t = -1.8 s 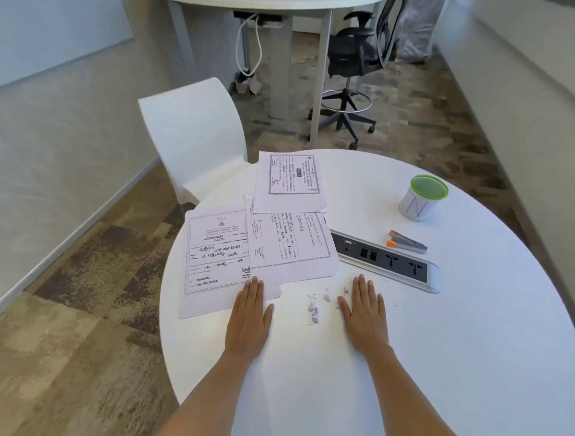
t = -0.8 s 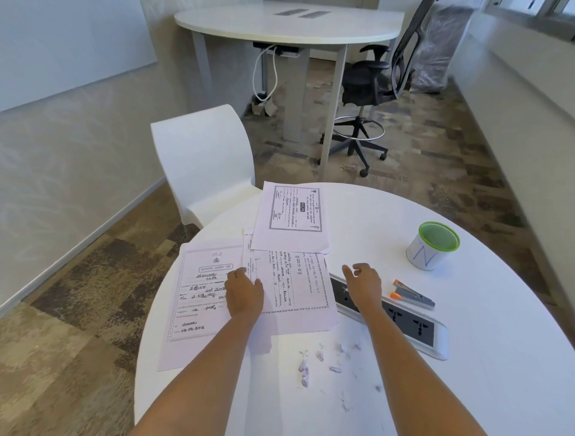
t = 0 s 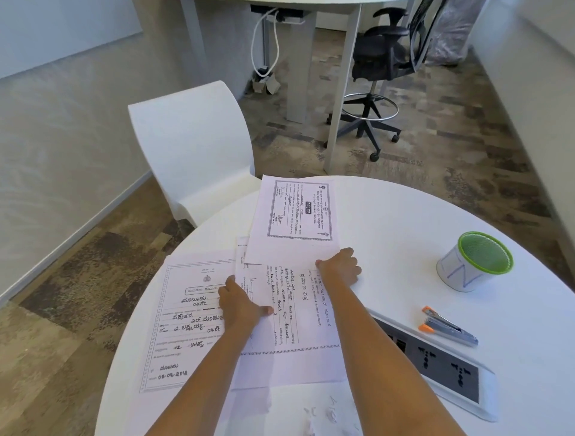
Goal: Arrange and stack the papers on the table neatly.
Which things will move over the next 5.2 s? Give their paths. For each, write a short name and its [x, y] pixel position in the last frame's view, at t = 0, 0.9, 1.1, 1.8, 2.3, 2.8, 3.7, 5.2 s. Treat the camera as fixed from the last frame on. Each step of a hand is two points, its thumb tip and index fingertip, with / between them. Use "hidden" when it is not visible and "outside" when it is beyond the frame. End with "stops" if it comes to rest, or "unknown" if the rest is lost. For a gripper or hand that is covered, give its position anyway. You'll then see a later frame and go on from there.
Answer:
handwritten form paper with emblem: [187, 328] [187, 328] [187, 328] [187, 328] [198, 329] [176, 315] [253, 326] [178, 304]
certificate with dark border: [295, 218] [293, 300] [294, 306] [293, 316] [305, 302] [331, 299] hidden hidden
left hand: [272, 308]/[230, 279] [236, 311]/[237, 291] [242, 319]/[245, 299] [216, 317]/[225, 302] [184, 373]/[131, 361] [121, 332]/[132, 334] [194, 359]/[182, 333] [130, 348]/[140, 312]
right hand: [324, 263]/[343, 257] [347, 355]/[357, 331] [346, 341]/[345, 334] [355, 348]/[358, 330] [362, 343]/[366, 331] [379, 345]/[384, 328] [332, 391]/[330, 362] [291, 368]/[291, 350]

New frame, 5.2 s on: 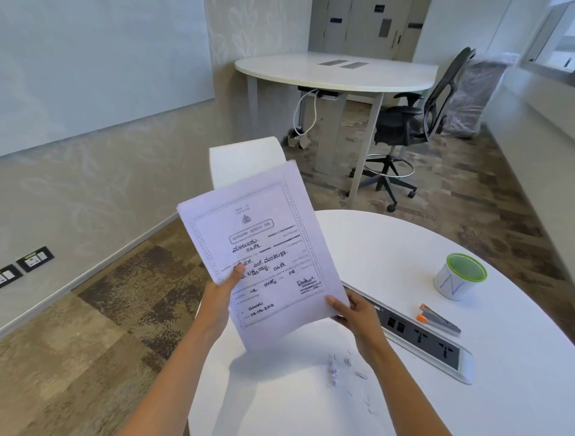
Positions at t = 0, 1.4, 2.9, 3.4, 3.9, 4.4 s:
handwritten form paper with emblem: [265, 256] [289, 283] [321, 274] [335, 301] [333, 311] [312, 280]
left hand: [248, 266]/[245, 256] [237, 291]/[240, 285] [258, 224]/[260, 231] [284, 224]/[284, 208] [282, 218]/[283, 211] [262, 224]/[267, 219]
right hand: [329, 300]/[328, 292] [331, 296]/[332, 296] [383, 305]/[385, 288] [368, 298]/[365, 289] [363, 300]/[358, 291] [339, 286]/[339, 279]

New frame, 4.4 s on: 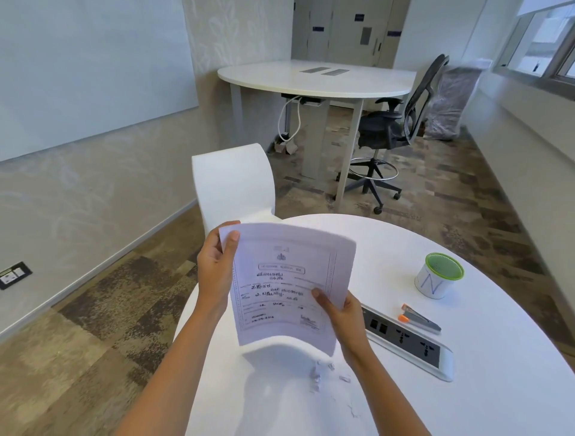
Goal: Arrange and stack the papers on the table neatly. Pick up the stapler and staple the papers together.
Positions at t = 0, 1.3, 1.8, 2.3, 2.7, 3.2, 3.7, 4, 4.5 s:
handwritten form paper with emblem: [286, 286] [313, 318] [325, 306] [325, 302] [324, 301] [321, 292] [319, 299] [323, 304] [324, 320]
grey and orange stapler: [420, 319] [420, 319] [420, 319] [411, 311] [411, 307] [419, 271] [412, 238] [406, 243] [380, 249]
left hand: [235, 232]/[240, 227] [271, 247]/[271, 262] [292, 247]/[296, 257] [297, 244]/[296, 256] [297, 243]/[300, 252] [297, 234]/[302, 242] [310, 229]/[318, 227] [319, 234]/[330, 231] [332, 246]/[334, 249]
right hand: [315, 290]/[315, 283] [343, 303]/[344, 296] [401, 304]/[401, 295] [413, 321]/[416, 305] [412, 317]/[413, 311] [427, 262]/[404, 258] [383, 240]/[388, 221] [374, 244]/[381, 213] [344, 250]/[348, 218]

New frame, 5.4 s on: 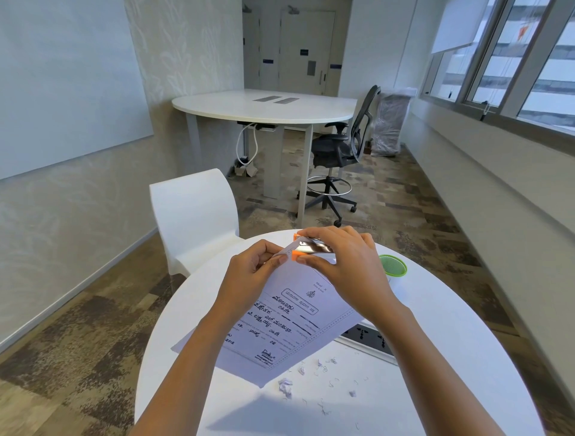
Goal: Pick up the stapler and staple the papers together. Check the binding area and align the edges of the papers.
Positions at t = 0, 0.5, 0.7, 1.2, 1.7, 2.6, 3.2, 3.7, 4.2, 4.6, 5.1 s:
handwritten form paper with emblem: [280, 319] [279, 316] [278, 315] [276, 312] [285, 312] [287, 292] [295, 276] [299, 276] [302, 261] [305, 278] [308, 272]
grey and orange stapler: [313, 246] [312, 244] [313, 244] [309, 242] [323, 237] [359, 245] [376, 296] [374, 309] [380, 307] stops
left hand: [285, 254]/[288, 257] [286, 251]/[289, 255] [287, 252]/[289, 256] [287, 251]/[289, 253] [286, 249]/[287, 253] [277, 226]/[279, 229] [278, 222]/[282, 226] [280, 222]/[285, 226] [283, 213]/[290, 217] [278, 207]/[290, 211] [287, 200]/[300, 208]
right hand: [296, 254]/[297, 233] [296, 252]/[296, 232] [298, 250]/[298, 234] [303, 246]/[300, 236] [304, 243]/[315, 244] [365, 229]/[348, 239] [379, 307]/[376, 298] [387, 327]/[375, 309] [383, 253]/[360, 257] [364, 251]/[357, 248] [370, 228]/[377, 216]

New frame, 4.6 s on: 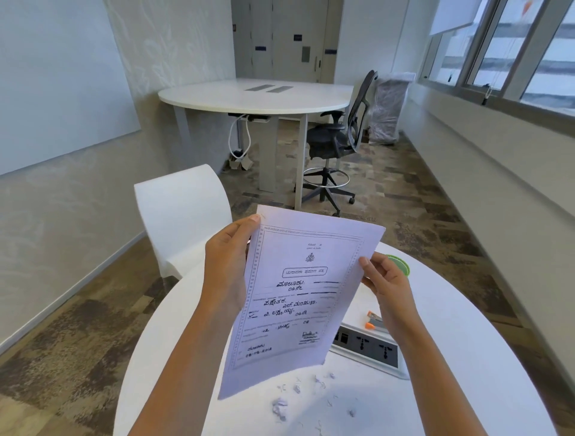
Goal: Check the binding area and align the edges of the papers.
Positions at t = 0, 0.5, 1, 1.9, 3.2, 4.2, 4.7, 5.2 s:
handwritten form paper with emblem: [295, 297] [295, 300] [306, 353] [312, 352] [317, 224] [307, 331] [298, 324] [297, 285]
left hand: [259, 217]/[273, 221] [266, 212]/[281, 223] [270, 225]/[303, 211] [307, 217]/[316, 223] [305, 230]/[316, 209] [288, 211]/[310, 216] [250, 199]/[265, 199] [194, 184]/[213, 189]
right hand: [362, 260]/[355, 256] [369, 241]/[377, 225] [300, 247]/[297, 218] [319, 249]/[312, 246] [318, 245]/[308, 222] [319, 212]/[314, 214] [373, 248]/[389, 246] [341, 324]/[335, 302]

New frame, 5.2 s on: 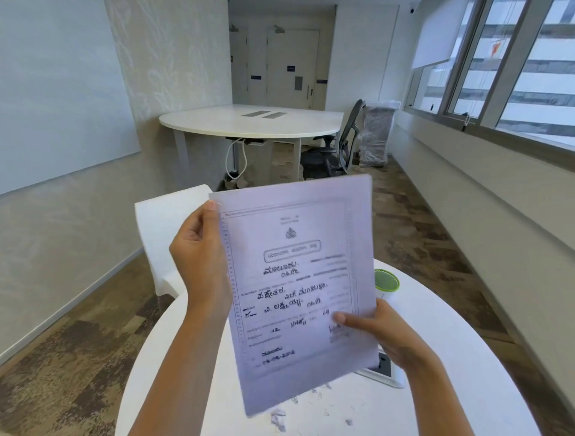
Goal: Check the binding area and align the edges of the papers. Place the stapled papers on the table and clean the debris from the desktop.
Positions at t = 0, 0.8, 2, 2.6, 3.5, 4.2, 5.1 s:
handwritten form paper with emblem: [296, 289] [301, 314] [279, 283] [277, 278] stops
left hand: [210, 200]/[227, 204] [229, 308]/[226, 295] [222, 290]/[234, 282] [228, 282]/[225, 283] [235, 295]/[231, 300] [246, 324]/[243, 341] [273, 427]/[282, 400]
right hand: [336, 324]/[331, 307] [353, 315]/[352, 306] [319, 314]/[317, 295] [314, 301]/[315, 293] [307, 319]/[305, 315] [323, 333]/[319, 330] [324, 435]/[323, 415]

